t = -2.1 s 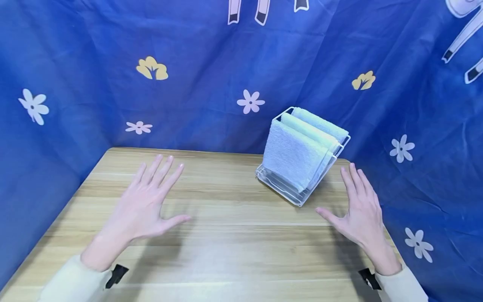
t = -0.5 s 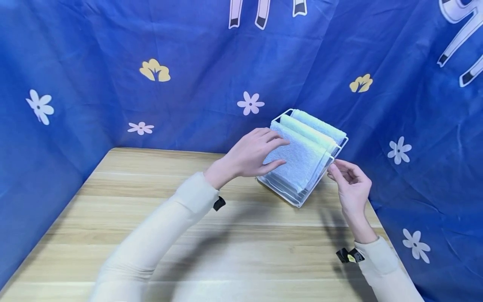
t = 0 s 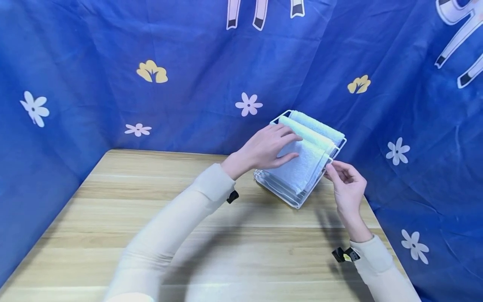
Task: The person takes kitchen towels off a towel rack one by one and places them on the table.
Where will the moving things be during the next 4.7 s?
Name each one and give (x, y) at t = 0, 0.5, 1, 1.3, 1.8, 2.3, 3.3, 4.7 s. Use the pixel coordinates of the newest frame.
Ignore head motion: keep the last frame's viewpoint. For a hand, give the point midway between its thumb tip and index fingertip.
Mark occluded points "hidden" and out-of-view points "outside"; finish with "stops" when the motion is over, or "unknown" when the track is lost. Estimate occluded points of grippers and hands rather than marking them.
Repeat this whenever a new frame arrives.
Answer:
light blue towel: (293, 164) (293, 164) (292, 161) (292, 160) (292, 159) (292, 156) (295, 145) (253, 141)
left hand: (288, 147) (289, 141) (291, 143) (290, 143) (290, 142) (289, 136) (287, 123) (243, 108)

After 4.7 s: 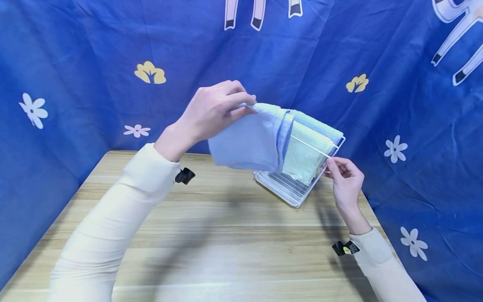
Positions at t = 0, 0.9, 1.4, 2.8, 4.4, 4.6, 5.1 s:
light blue towel: (251, 139) hidden (227, 180) (225, 189) (223, 182) (222, 182) (227, 187)
left hand: (241, 108) (212, 148) (207, 166) (216, 172) (218, 163) (217, 165) (222, 159)

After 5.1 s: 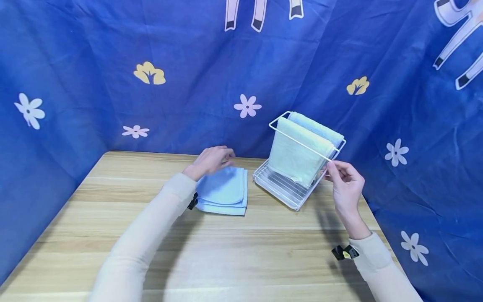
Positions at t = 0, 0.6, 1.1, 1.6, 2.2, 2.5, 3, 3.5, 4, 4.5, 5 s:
left hand: (222, 161) (245, 151) (272, 144) (290, 139) (297, 132) (299, 135) (300, 136) (300, 135) (300, 133) (300, 129) (299, 125)

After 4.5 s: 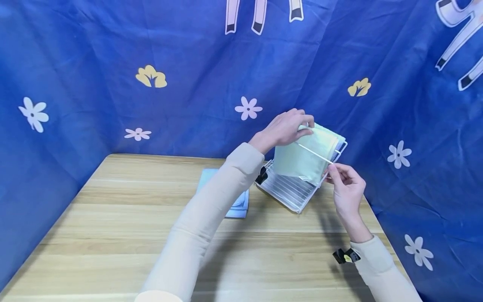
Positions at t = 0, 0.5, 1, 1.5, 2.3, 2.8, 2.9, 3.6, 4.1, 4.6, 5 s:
light green towel: (303, 152) (305, 149) (304, 145) (305, 139) (303, 129) (299, 121) (297, 118) (279, 117) (263, 117) (238, 128) (215, 139)
left hand: (301, 131) (300, 127) (298, 121) (295, 114) (288, 102) (277, 93) (274, 92) (253, 90) (242, 87) (220, 93) (196, 109)

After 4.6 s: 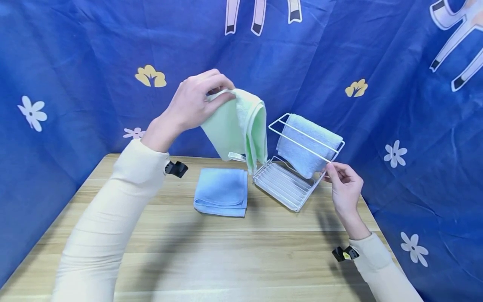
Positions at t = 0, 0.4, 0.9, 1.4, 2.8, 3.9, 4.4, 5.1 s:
light green towel: (238, 127) (214, 138) (190, 154) (164, 170) (139, 200) (162, 195) (169, 190) (172, 186)
left hand: (220, 92) (197, 108) (169, 127) (143, 145) (116, 178) (145, 168) (155, 164) (161, 164)

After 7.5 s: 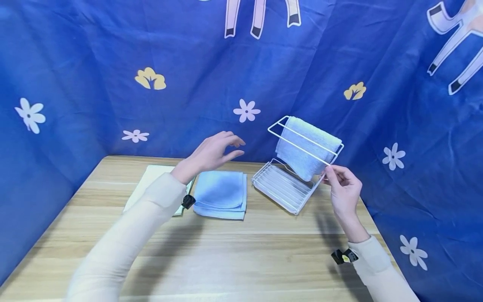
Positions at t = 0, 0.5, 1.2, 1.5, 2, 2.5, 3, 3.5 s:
left hand: (231, 150) (265, 142) (294, 131) (299, 129) stops

